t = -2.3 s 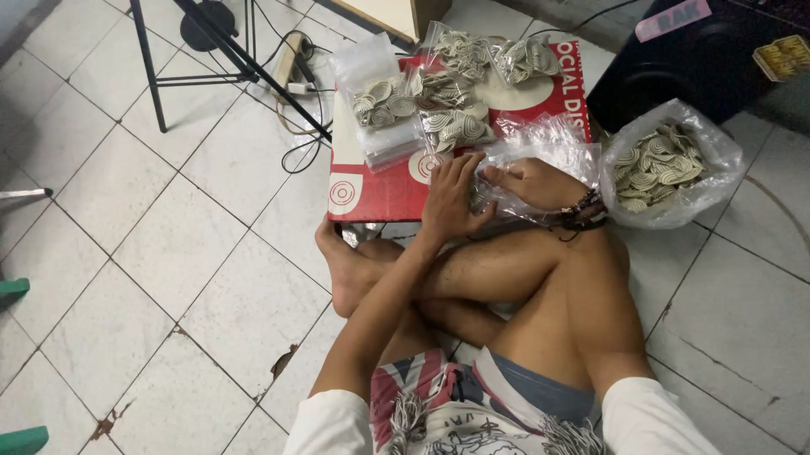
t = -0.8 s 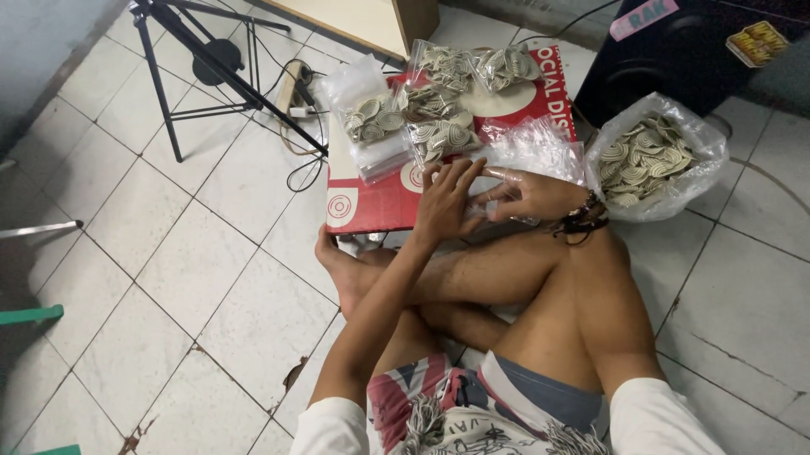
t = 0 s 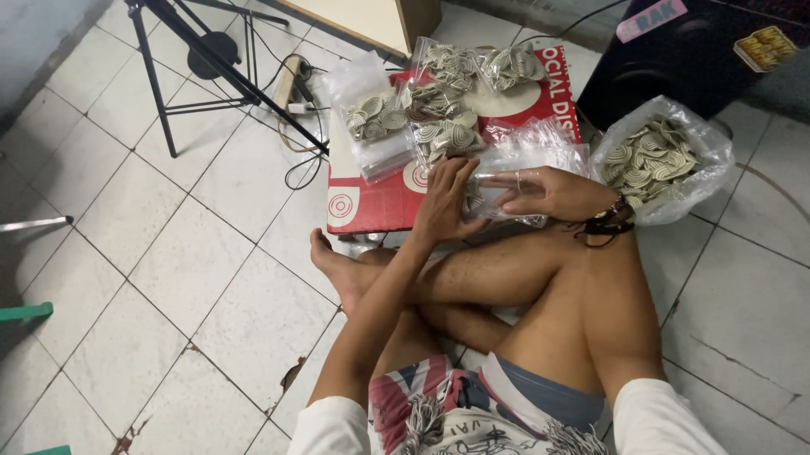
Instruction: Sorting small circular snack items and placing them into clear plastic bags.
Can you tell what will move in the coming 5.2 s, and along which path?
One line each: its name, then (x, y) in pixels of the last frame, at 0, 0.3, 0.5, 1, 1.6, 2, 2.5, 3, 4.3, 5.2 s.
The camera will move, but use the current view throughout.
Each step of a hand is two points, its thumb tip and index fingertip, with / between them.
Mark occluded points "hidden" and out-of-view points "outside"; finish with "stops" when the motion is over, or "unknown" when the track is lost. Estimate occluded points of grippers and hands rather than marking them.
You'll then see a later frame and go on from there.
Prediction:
left hand: (494, 222)/(477, 159) (489, 207)/(465, 148) (484, 203)/(457, 150) (486, 205)/(461, 152) (485, 207)/(472, 163) stops
right hand: (511, 214)/(490, 177) (557, 151)/(548, 139) (641, 123)/(644, 125) (623, 183)/(617, 169) (604, 189)/(616, 179) (600, 195)/(610, 178) (601, 176)/(608, 181) (591, 177)/(604, 165) (605, 173)/(613, 181) (602, 169)/(612, 176)

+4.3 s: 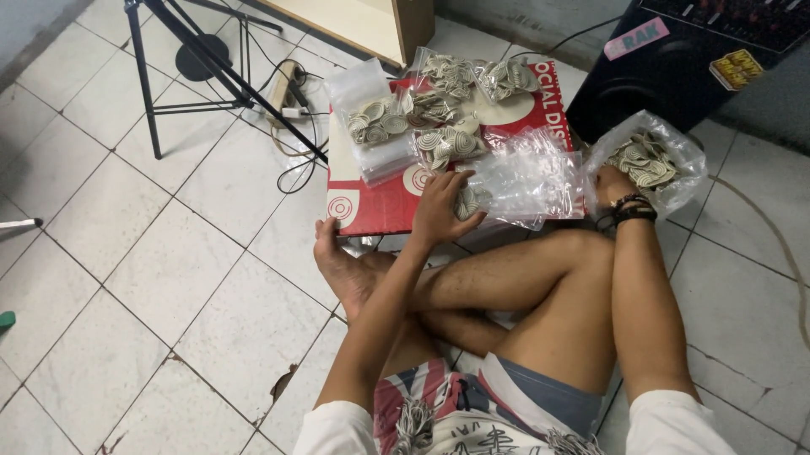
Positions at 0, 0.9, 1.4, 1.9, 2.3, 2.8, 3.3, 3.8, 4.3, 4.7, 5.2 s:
right hand: (591, 184)/(598, 191) (588, 180)/(597, 186) (592, 177)/(597, 182) (598, 181)/(600, 186) (599, 171)/(586, 180) (598, 189)/(599, 186) (595, 178)/(599, 179) (599, 173)/(603, 172) (601, 170)/(602, 174) (595, 175)/(596, 178) (599, 179)/(598, 183)

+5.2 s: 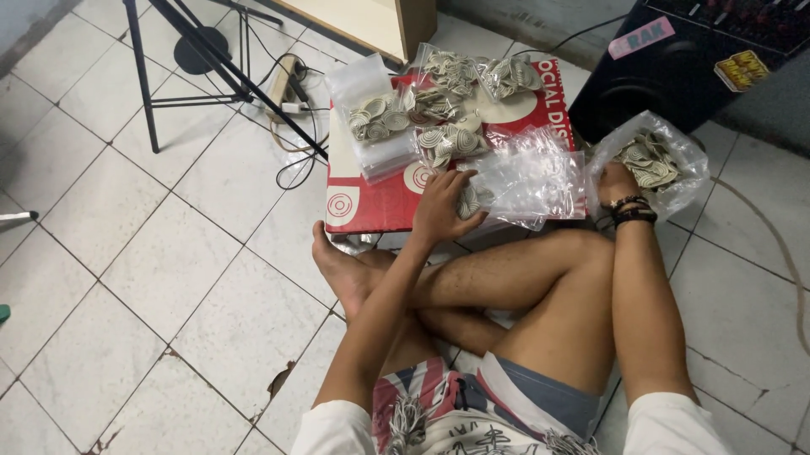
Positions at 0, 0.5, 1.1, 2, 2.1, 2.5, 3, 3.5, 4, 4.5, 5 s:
small stack of round spiral snacks: hidden hidden (621, 164) (543, 162) (536, 164) (535, 165) (531, 169) (495, 193) (493, 194) (488, 197) hidden
right hand: (598, 178)/(598, 183) (601, 182)/(604, 187) (607, 171)/(616, 158) (543, 164)/(551, 149) (538, 167)/(547, 150) (536, 172)/(544, 150) (536, 176)/(540, 163) (534, 177)/(532, 159) (533, 174)/(527, 162) (536, 159)/(516, 171) (521, 167)/(490, 186)

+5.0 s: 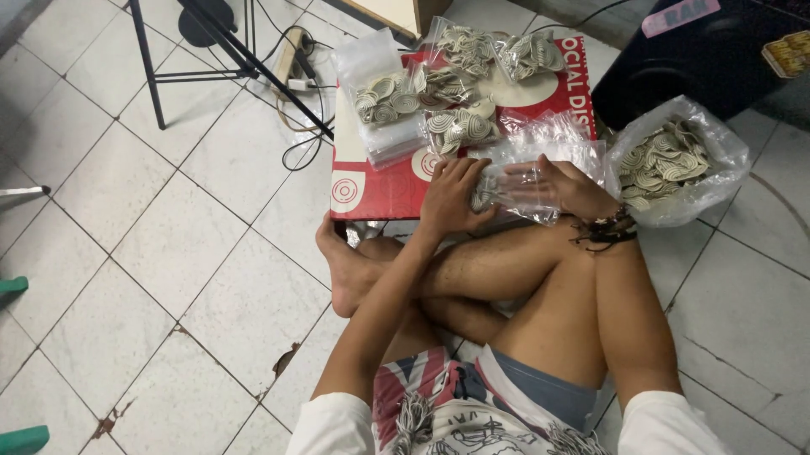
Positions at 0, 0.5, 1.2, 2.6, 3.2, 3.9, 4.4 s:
small stack of round spiral snacks: hidden hidden hidden hidden (655, 149) (643, 127) (578, 154)
right hand: (539, 153)/(504, 171) (688, 121)/(678, 131) (623, 176)/(628, 180) (624, 171)/(623, 178) (641, 152)/(649, 139) (633, 136)/(647, 118) (573, 161)/(581, 143)

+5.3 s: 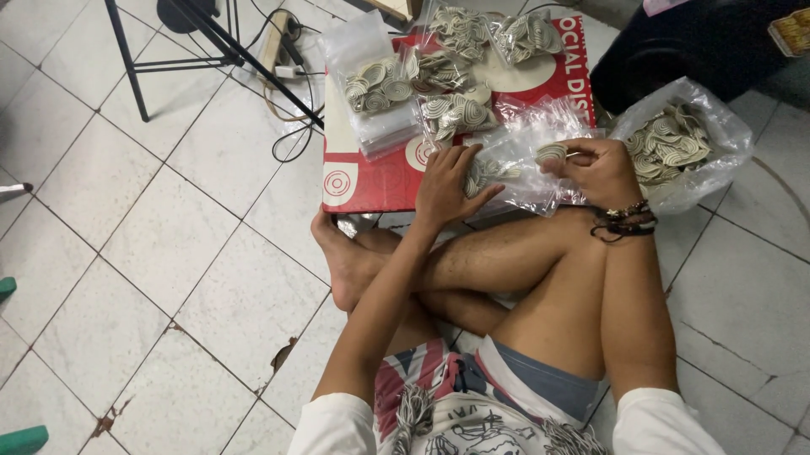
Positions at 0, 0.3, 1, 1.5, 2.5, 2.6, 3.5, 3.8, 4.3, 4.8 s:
small stack of round spiral snacks: (551, 154) (547, 152) (536, 153) (516, 172) hidden hidden hidden hidden hidden hidden
right hand: (553, 167)/(560, 148) (546, 164)/(551, 146) (540, 157)/(547, 140) (540, 155)/(545, 138) (523, 177)/(522, 166) (518, 181)/(517, 170) (515, 182)/(515, 169) (513, 185)/(514, 159) (514, 178)/(518, 160) (529, 171)/(510, 165)

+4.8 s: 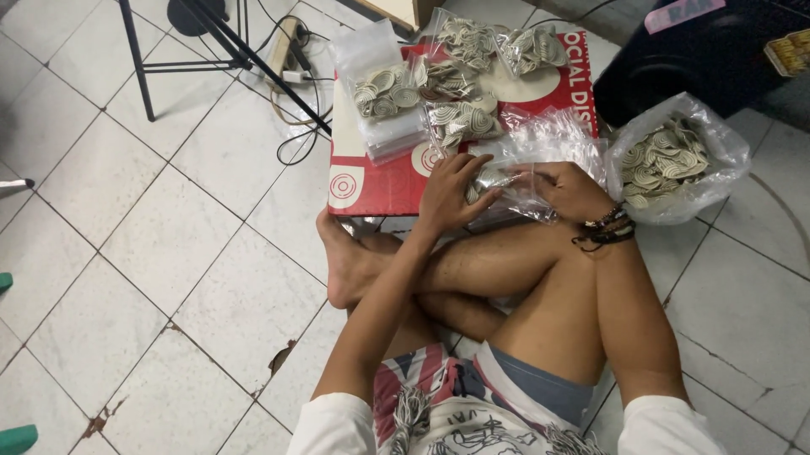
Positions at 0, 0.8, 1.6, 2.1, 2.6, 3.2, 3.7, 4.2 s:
small clear plastic bag: (513, 188) (514, 188) (514, 184) (512, 183) (514, 190) (519, 174) (518, 169) (512, 170)
left hand: (500, 195)/(491, 156) (501, 196)/(494, 155) (506, 197)/(495, 155) (505, 197)/(497, 157) (511, 218)/(497, 156) (498, 189)/(485, 151) (502, 198)/(478, 153) (501, 200)/(474, 150)
right hand: (530, 180)/(512, 175) (531, 177)/(509, 173) (518, 180)/(513, 173) (515, 187)/(507, 180) (519, 194)/(510, 177) (548, 132)/(531, 151) (524, 115)/(499, 157) (514, 123)/(486, 167)

